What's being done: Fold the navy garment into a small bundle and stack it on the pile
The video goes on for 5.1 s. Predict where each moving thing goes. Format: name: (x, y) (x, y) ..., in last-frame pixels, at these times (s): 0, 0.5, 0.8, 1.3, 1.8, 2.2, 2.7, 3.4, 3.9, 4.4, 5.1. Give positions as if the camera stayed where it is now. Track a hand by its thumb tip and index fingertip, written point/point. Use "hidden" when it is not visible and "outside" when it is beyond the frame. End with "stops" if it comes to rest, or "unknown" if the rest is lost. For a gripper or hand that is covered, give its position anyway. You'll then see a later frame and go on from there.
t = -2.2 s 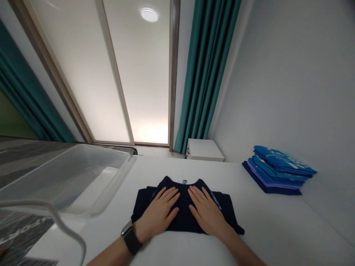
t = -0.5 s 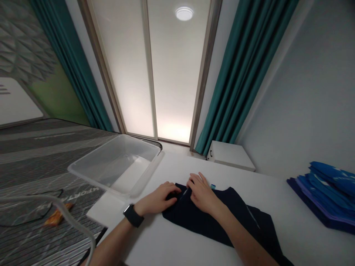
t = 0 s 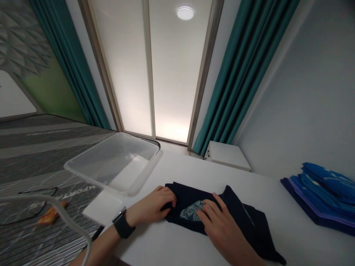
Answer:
left hand: (168, 211)/(176, 211) (166, 208)/(172, 197) (169, 203)/(172, 198) (166, 210)/(170, 216) (173, 208)/(176, 196) (168, 212)/(172, 208) (166, 209)/(169, 212) (159, 194)/(160, 193) (167, 198)/(176, 188) (193, 212)/(202, 197) (260, 239)/(259, 233)
right hand: (205, 217)/(196, 213) (206, 219)/(198, 219) (205, 219)/(197, 218) (205, 217)/(198, 219) (188, 187)/(185, 186) (188, 182)/(186, 174) (189, 176)/(189, 177) (209, 177)/(205, 173) (230, 195)/(225, 191) (245, 190)/(238, 185) (250, 196)/(241, 193)

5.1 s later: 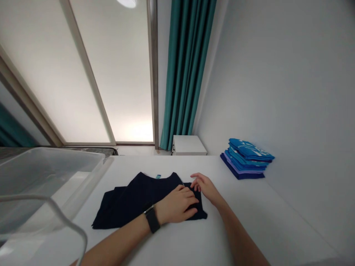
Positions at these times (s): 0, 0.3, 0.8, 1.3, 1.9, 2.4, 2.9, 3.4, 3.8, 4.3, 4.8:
navy garment: (151, 201) (152, 200) (158, 202) (155, 202) (160, 197) (159, 197) (157, 202) (156, 203) (159, 198) stops
left hand: (198, 211)/(200, 206) (202, 213)/(201, 211) (146, 177)/(150, 175) (134, 185)/(135, 184) (143, 176)/(146, 169) (142, 179)/(146, 175) (131, 195)/(138, 190) (130, 192)/(135, 188) (135, 184)/(137, 185) (135, 181)/(135, 185) (144, 181)/(146, 182)
right hand: (195, 178)/(190, 178) (194, 179)/(190, 179) (191, 183)/(187, 186) (182, 185)/(181, 177) (183, 178)/(181, 171) (185, 182)/(179, 177) (192, 198)/(187, 185) (190, 193)/(188, 189) (185, 180)/(182, 176) (186, 178)/(185, 180) (181, 178)/(180, 175)

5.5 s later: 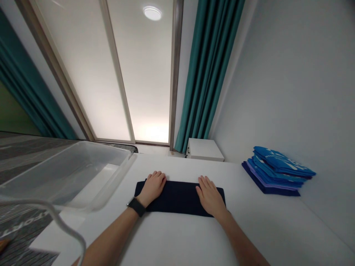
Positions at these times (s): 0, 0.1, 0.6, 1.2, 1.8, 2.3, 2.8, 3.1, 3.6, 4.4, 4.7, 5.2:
navy garment: (181, 197) (180, 198) (177, 204) (188, 211) (194, 210) (193, 208) (192, 205) (188, 202) (182, 198) stops
left hand: (165, 179)/(164, 182) (165, 178)/(164, 181) (163, 189)/(162, 193) (171, 206)/(171, 211) (174, 213)/(183, 207) (173, 212)/(181, 214) (179, 188)/(185, 179) (179, 175)/(182, 168) (177, 174)/(178, 166) (171, 210)/(177, 192) (169, 230)/(175, 200) (165, 247)/(173, 210)
right hand: (196, 188)/(197, 179) (197, 188)/(198, 179) (196, 180)/(192, 173) (190, 173)/(192, 166) (186, 172)/(187, 164) (181, 174)/(185, 163) (185, 206)/(187, 187) (180, 201)/(182, 184) (171, 220)/(171, 194) (181, 225)/(174, 211) (183, 242)/(174, 212) (192, 254)/(179, 236)

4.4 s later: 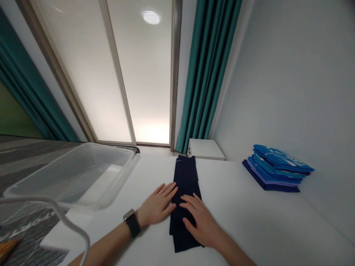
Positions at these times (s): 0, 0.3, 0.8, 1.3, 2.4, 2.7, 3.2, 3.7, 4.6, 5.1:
navy garment: (186, 195) (186, 195) (186, 195) (187, 199) (188, 199) (188, 198) (187, 196) (190, 202) (188, 194) (188, 193)
left hand: (175, 206)/(180, 189) (174, 225)/(179, 197) (171, 240)/(178, 206) (172, 238)/(175, 243) (176, 261)/(185, 240) outside/(187, 244) (179, 229)/(189, 220) (182, 228)/(187, 219) (181, 197)/(182, 194) (178, 195)/(180, 195)
right hand: (186, 220)/(178, 207) (188, 235)/(178, 208) (197, 247)/(184, 230) (205, 239)/(193, 241) (207, 253)/(197, 242) (208, 243)/(196, 241) (202, 219)/(197, 218) (208, 220)/(199, 207) (199, 190)/(197, 183) (198, 187)/(195, 182)

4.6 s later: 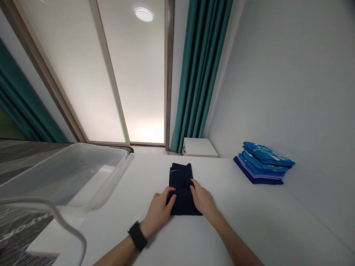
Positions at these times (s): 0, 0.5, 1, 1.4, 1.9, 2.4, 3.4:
left hand: (175, 194)/(176, 191) (173, 192)/(174, 192) (171, 190)/(172, 193) (170, 187)/(172, 187) (170, 184)/(172, 185) (170, 183)/(173, 185) (184, 202)/(191, 188)
right hand: (192, 186)/(191, 180) (191, 184)/(189, 179) (182, 197)/(180, 186) (179, 199)/(180, 186) (186, 194)/(185, 182) (191, 179)/(189, 180) (193, 179)/(190, 177)

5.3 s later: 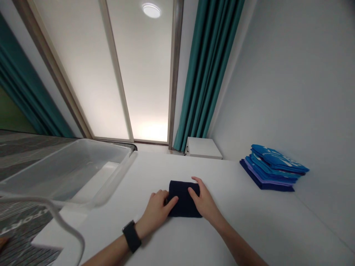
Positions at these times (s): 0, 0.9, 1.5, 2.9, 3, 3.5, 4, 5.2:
navy garment: (184, 199) (191, 204) (190, 204) (196, 202) (195, 203) (197, 204) (191, 196) (188, 190)
left hand: (177, 195)/(174, 199) (183, 192)/(188, 191) (181, 188)/(179, 193) (203, 208)/(203, 191) (208, 215)/(206, 194) (204, 225)/(203, 195) (185, 195)/(182, 177) (183, 199)/(198, 196)
right hand: (192, 185)/(192, 176) (193, 182)/(191, 185) (193, 185)/(190, 180) (207, 203)/(201, 188) (206, 203)/(200, 189) (206, 220)/(199, 195) (201, 193)/(199, 184) (209, 195)/(200, 186)

